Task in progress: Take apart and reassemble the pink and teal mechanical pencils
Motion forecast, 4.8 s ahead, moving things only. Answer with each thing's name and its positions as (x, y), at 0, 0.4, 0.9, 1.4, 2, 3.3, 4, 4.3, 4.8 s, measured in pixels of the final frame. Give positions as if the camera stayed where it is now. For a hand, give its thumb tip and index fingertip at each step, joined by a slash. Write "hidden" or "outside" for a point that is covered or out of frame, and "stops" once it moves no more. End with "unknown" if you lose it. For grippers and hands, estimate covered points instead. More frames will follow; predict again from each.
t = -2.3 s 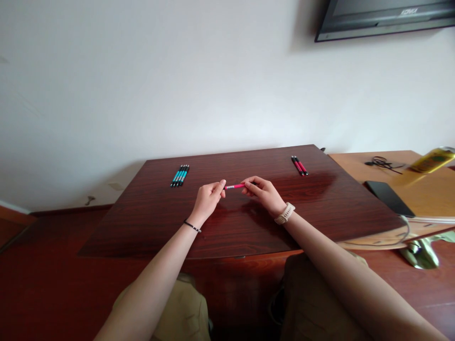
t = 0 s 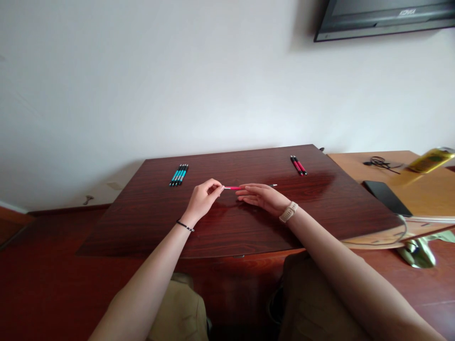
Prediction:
pink pencil barrel: (231, 188) (229, 188) (224, 182) (219, 189) stops
black pencil grip: (267, 185) (271, 186) (271, 186) (271, 186) (271, 186) (271, 186) (269, 186) (268, 186) (248, 195)
thin white refill tube: hidden hidden hidden hidden hidden hidden (254, 189) (255, 188) (235, 197)
small white click cam: hidden hidden (241, 193) (242, 194) (239, 195) (233, 187) stops
left hand: (223, 187)/(222, 191) (223, 188)/(225, 186) (217, 185)/(217, 183) (217, 196)/(214, 197) (228, 196)/(224, 194) (199, 189)/(198, 192) (186, 184)/(189, 185) (197, 184)/(200, 185) (230, 198)/(231, 200)
right hand: (246, 188)/(241, 187) (243, 193)/(238, 190) (244, 191)/(242, 189) (244, 193)/(245, 194) (241, 194)/(242, 194) (237, 185)/(234, 187) (267, 185)/(257, 181) (267, 187)/(263, 186) (249, 195)/(244, 195)

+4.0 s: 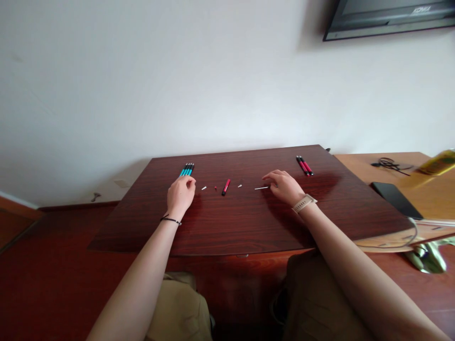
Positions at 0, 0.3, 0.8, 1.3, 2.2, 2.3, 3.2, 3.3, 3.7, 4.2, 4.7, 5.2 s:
black pencil grip: (275, 186) (275, 186) (255, 194) (284, 182) (273, 186) (273, 184) (273, 182) (273, 183) (261, 186) (258, 187) (255, 186) (254, 187)
thin white refill tube: (262, 188) (262, 187) (246, 195) (249, 187) (258, 184) stops
metal pencil tip cone: hidden hidden hidden hidden (280, 186) (280, 186) (274, 185) (273, 185) (270, 184) (266, 184) (261, 184) (261, 186)
left hand: (193, 182)/(196, 183) (203, 182)/(207, 183) (237, 197)/(237, 199) (231, 192)/(230, 196) (247, 194)/(242, 196) (246, 194)/(242, 197) (244, 194)/(243, 196) (244, 193)/(243, 196) (253, 195)/(252, 190) (254, 189)/(252, 193) (251, 180)/(245, 197) (252, 180)/(252, 196)
right hand: (273, 184)/(263, 181) (273, 186)/(269, 186) (255, 194)/(250, 194) (281, 184)/(277, 183) (273, 186)/(268, 186) (273, 185)/(268, 184) (273, 182)/(269, 180) (272, 184)/(268, 181) (261, 186)/(262, 185) (262, 181)/(264, 187) stops

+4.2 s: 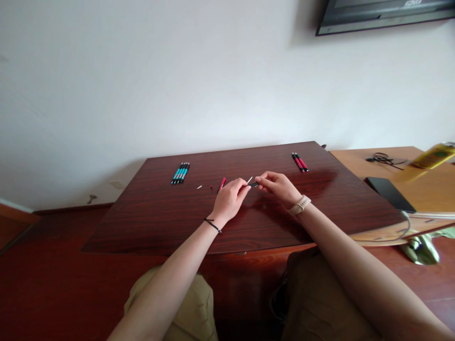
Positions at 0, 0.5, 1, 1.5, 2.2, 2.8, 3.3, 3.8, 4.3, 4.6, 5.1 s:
black pencil grip: (252, 185) (249, 184) (248, 185) (239, 179) (187, 178) (188, 183) stops
metal pencil tip cone: (260, 182) (255, 182) (255, 183) (260, 177) (269, 179) (275, 180) stops
left hand: (249, 187)/(247, 191) (245, 178)/(240, 195) (246, 179)/(247, 194) (237, 175)/(237, 189) (190, 181)/(188, 180) (191, 187)/(189, 189) (188, 187)/(186, 181) (233, 206)/(229, 212) (235, 209)/(233, 214) stops
right hand: (256, 179)/(259, 185) (254, 178)/(257, 182) (254, 180)/(256, 184) (259, 175)/(260, 178) (277, 181)/(272, 178) (276, 182)/(274, 178) (276, 176)/(275, 169) (241, 202)/(248, 208) (239, 209)/(245, 215) stops

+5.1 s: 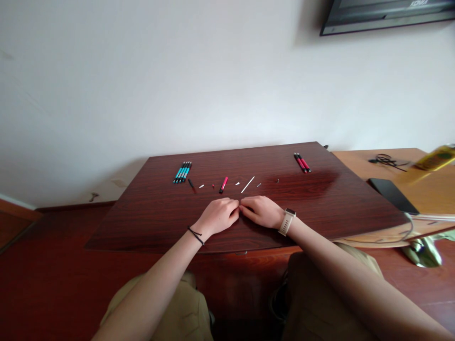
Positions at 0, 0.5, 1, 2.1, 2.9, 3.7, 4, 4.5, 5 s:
black pencil grip: (191, 184) (191, 184) (191, 184) (191, 184) (191, 184) (191, 184) (191, 184) (190, 182) (215, 182)
white click plunger: (201, 186) (201, 186) hidden hidden (232, 193) (233, 194) (234, 196) (237, 192) (243, 183)
small white click cam: (237, 184) (237, 184) (237, 184) (235, 191) (235, 192) (235, 194) (236, 195) (239, 190) (245, 182)
left hand: (237, 209)/(234, 214) (234, 204)/(232, 210) (202, 186)/(205, 183) (207, 197)/(211, 194) (233, 196)/(233, 193) (235, 198)/(233, 191) (235, 199)/(235, 191) (192, 183)/(193, 179) (212, 186)/(210, 183)
right hand: (240, 208)/(247, 214) (241, 208)/(245, 213) (247, 189)/(238, 181) (239, 190)/(232, 187) (238, 193)/(232, 187) (236, 196)/(231, 190) (236, 196)/(233, 189) (240, 190)/(241, 184) (246, 182)/(249, 176)

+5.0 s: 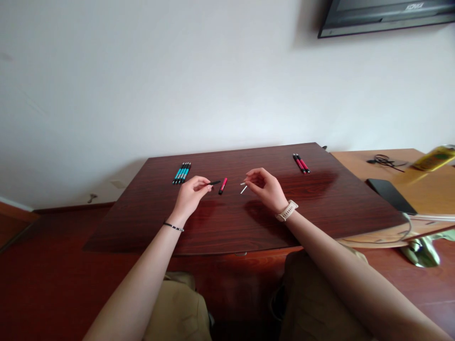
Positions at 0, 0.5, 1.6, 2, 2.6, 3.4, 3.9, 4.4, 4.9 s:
pink pencil barrel: (223, 186) (223, 186) (223, 186) (223, 186) (223, 186) (223, 186) (223, 186) (228, 188) (239, 182)
black pencil grip: (214, 183) (232, 187) (236, 187) (226, 182) (196, 185) stops
left hand: (211, 187)/(209, 184) (229, 192)/(226, 189) (233, 193)/(232, 190) (222, 187)/(221, 186) (193, 185)/(196, 183) (200, 184)/(200, 183) (202, 181)/(201, 178) (220, 191)/(223, 191) (230, 190)/(231, 188)
right hand: (245, 183)/(248, 177) (244, 183)/(247, 177) (244, 184)/(246, 179) (248, 180)/(252, 176) (247, 182)/(250, 176) (246, 182)/(249, 176) (246, 181)/(250, 176) (247, 181)/(250, 175) (253, 175)/(257, 170)

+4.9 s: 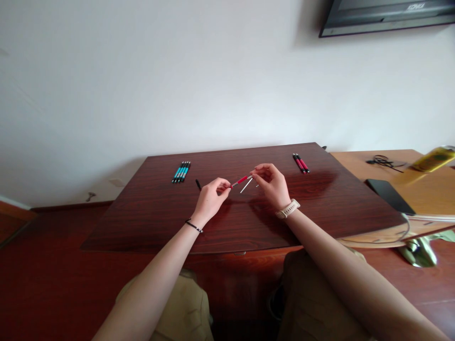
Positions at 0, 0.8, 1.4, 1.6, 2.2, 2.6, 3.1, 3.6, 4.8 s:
pink pencil barrel: (240, 181) (242, 182) (239, 181) (234, 177) (233, 177) (234, 177) (235, 177) (240, 184) (247, 188)
thin white refill tube: (247, 185) (247, 185) (247, 185) (247, 185) (243, 186) (243, 195) (249, 198) (267, 170) (258, 176)
left hand: (229, 189)/(231, 187) (235, 192)/(235, 189) (236, 190)/(237, 185) (233, 187)/(234, 182) (232, 188)/(233, 183) (233, 188)/(232, 183) (232, 187)/(233, 184) (237, 191)/(237, 189) (242, 195)/(243, 194)
right hand: (252, 175)/(257, 170) (250, 176)/(251, 173) (255, 175)/(250, 166) (256, 181)/(244, 175) (246, 195)/(244, 197) (251, 194)/(241, 190) (260, 201)/(254, 200) (260, 172)/(260, 173) (260, 170)/(247, 176)

